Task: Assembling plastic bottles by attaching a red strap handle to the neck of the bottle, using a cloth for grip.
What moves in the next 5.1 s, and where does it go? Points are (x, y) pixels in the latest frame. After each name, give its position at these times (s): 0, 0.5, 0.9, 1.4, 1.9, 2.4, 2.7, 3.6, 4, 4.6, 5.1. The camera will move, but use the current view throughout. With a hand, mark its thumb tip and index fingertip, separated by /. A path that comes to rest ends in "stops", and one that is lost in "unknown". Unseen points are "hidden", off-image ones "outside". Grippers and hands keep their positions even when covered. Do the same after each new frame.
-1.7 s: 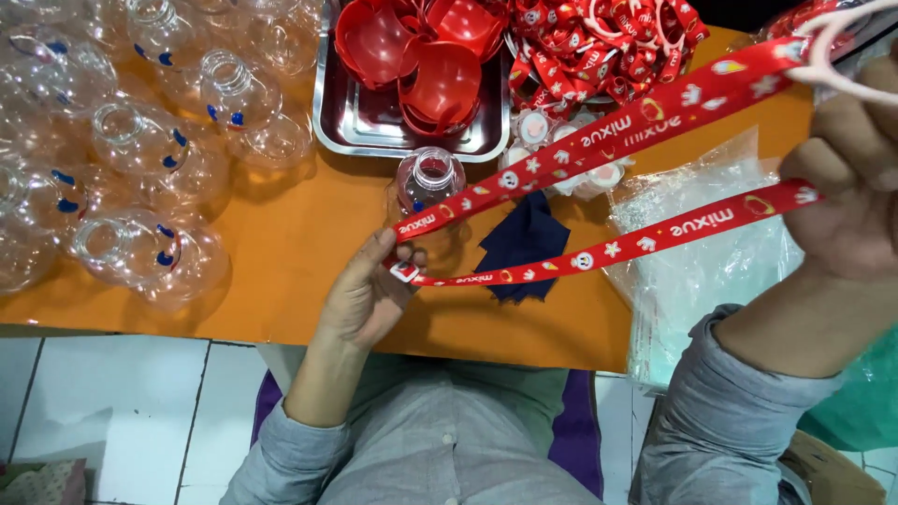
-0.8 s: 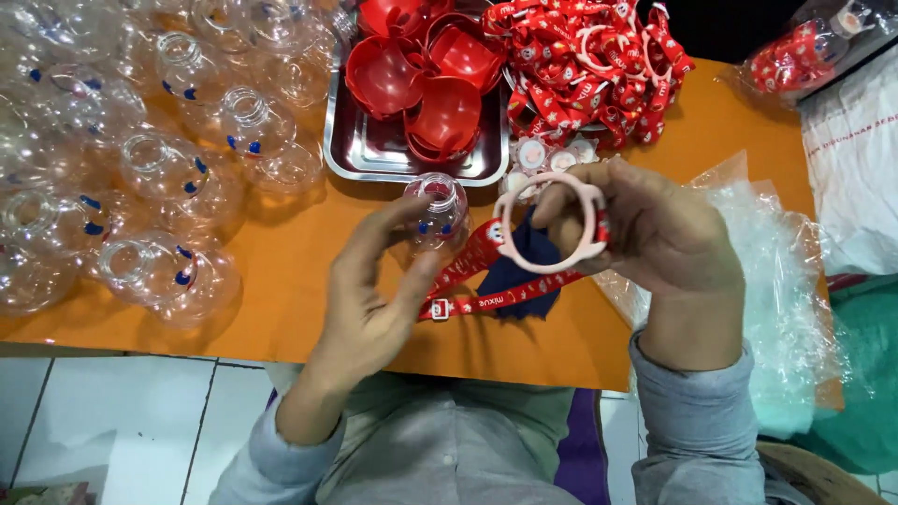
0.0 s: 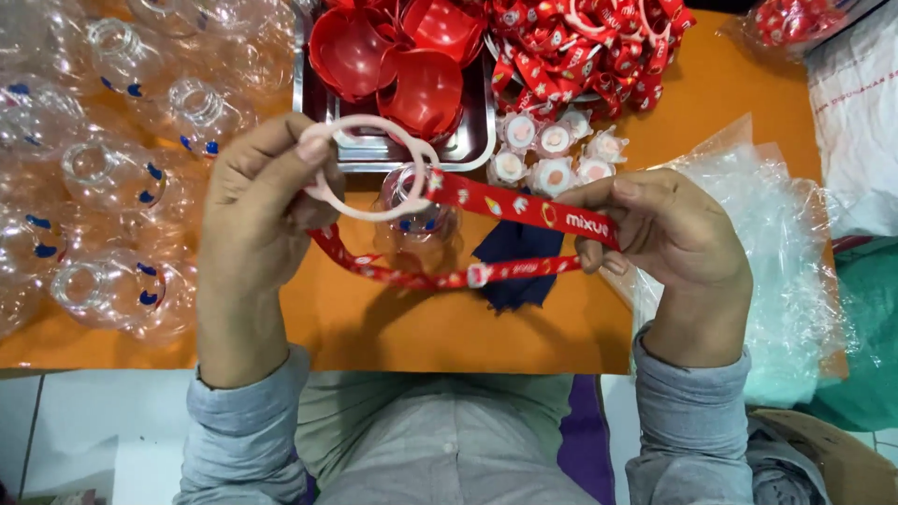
red Mixue strap with pink ring: (456, 210) (459, 212) (447, 223) (449, 294) (434, 269) (430, 252) (434, 257) (426, 276) (426, 280) stops
clear snowman bottle with red cape: (417, 215) (417, 215) (417, 215) (417, 215) (417, 215) (417, 215) (417, 215) (417, 215) (417, 215) (431, 242) (424, 228)
left hand: (321, 142)/(331, 165) (325, 143)/(337, 163) (290, 161)/(305, 179) (430, 248)/(437, 263) (413, 222)/(401, 228) (398, 188)/(404, 173) (391, 179)/(398, 178) (383, 198)/(386, 216) (383, 204)/(375, 224) (396, 208)/(395, 230) (389, 202)/(400, 231)
right hand: (616, 187)/(560, 203) (616, 192)/(565, 201) (626, 219)/(580, 225) (503, 262)/(479, 223) (455, 218)/(451, 228) (436, 187)/(437, 204) (441, 178)/(446, 202) (454, 193)/(457, 221) (462, 193)/(461, 217) (450, 206)/(443, 239) (449, 229)/(452, 245)

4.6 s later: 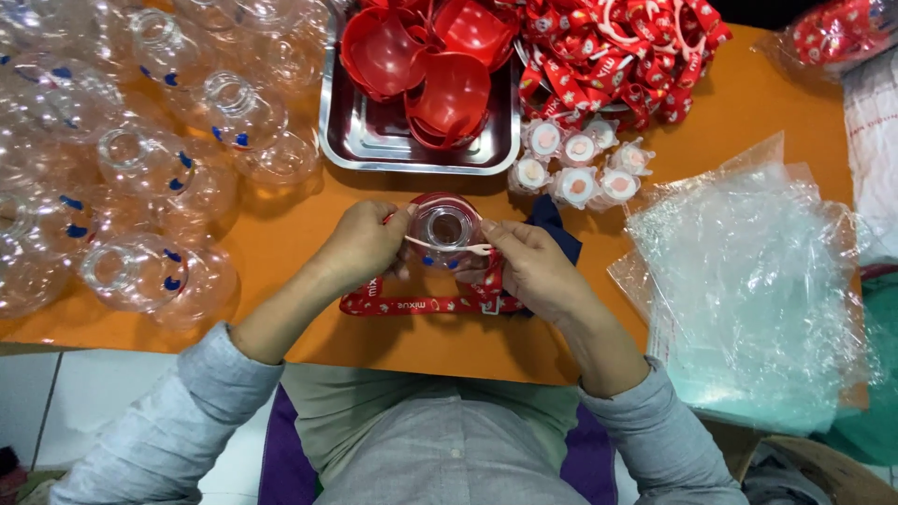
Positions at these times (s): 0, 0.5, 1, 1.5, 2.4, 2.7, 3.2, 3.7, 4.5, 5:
clear snowman bottle with red cape: (445, 244) (439, 228) (438, 236) (447, 236) (436, 232) (442, 233) (436, 237) (433, 229) (426, 226) (424, 226)
left hand: (411, 208)/(409, 229) (404, 201)/(413, 230) (411, 217)/(417, 247) (416, 218)/(417, 248) (419, 253)/(420, 261) (430, 255)/(432, 255) (433, 274)/(429, 257) (419, 240)/(414, 249) (393, 231)/(387, 242) (396, 221)/(388, 235)
right hand: (466, 209)/(457, 241) (464, 232)/(465, 247) (476, 248)/(478, 255) (478, 250)/(482, 257) (473, 250)/(479, 250) (478, 242)/(478, 247) (466, 223)/(460, 235) (471, 220)/(473, 235) (468, 210)/(464, 241) (478, 216)/(474, 242)

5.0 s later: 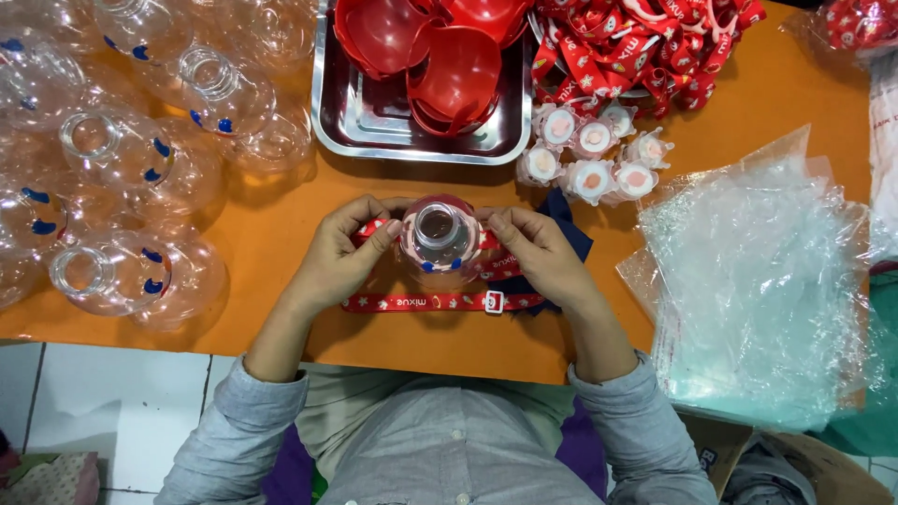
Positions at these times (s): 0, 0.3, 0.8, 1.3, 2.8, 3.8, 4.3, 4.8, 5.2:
red Mixue strap with pink ring: (441, 290) (441, 290) (446, 293) (417, 264) (450, 272) (474, 261) (475, 267) stops
clear snowman bottle with red cape: (439, 243) (436, 246) (440, 262) (435, 264) (398, 252) (425, 257) stops
left hand: (404, 223)/(394, 237) (399, 220)/(389, 234) (408, 236)/(401, 243) (395, 238)/(398, 252) (355, 229)/(345, 239) (322, 255)/(326, 231) (325, 246)/(335, 220) (322, 261)/(316, 220) (376, 297)/(377, 284)
right hand: (492, 219)/(487, 245) (498, 250)/(505, 250) (479, 260)/(482, 263) (463, 286)/(476, 290) (546, 227)/(543, 253) (640, 235)/(644, 240) (641, 231)/(636, 241) (636, 231)/(635, 245) (484, 311)/(489, 290)

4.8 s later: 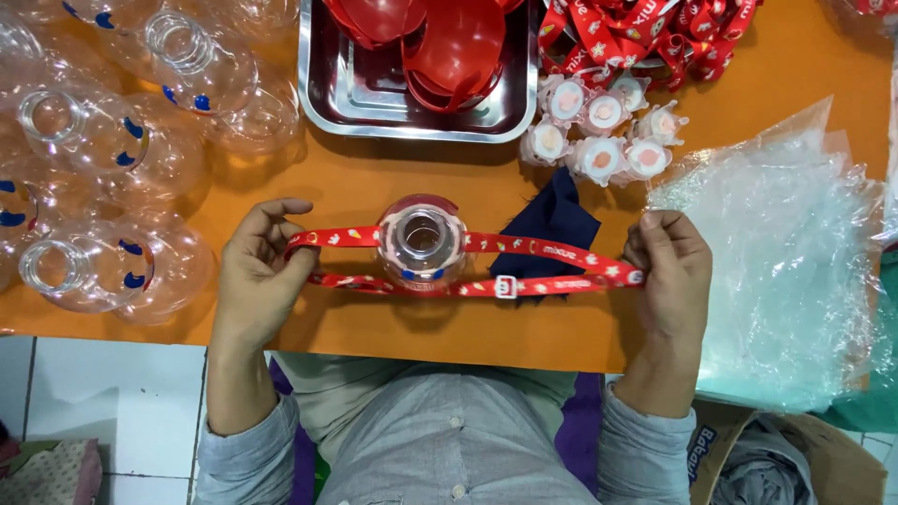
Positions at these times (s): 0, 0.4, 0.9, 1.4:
red Mixue strap with pink ring: (470, 255) (469, 257) (453, 282) (433, 303)
left hand: (312, 252)/(304, 208) (371, 289)/(371, 276) (412, 319)/(412, 298) (437, 364)/(440, 329)
right hand: (644, 216)/(642, 231) (483, 302)/(489, 280) (469, 320)/(473, 301) (454, 372)/(455, 365)

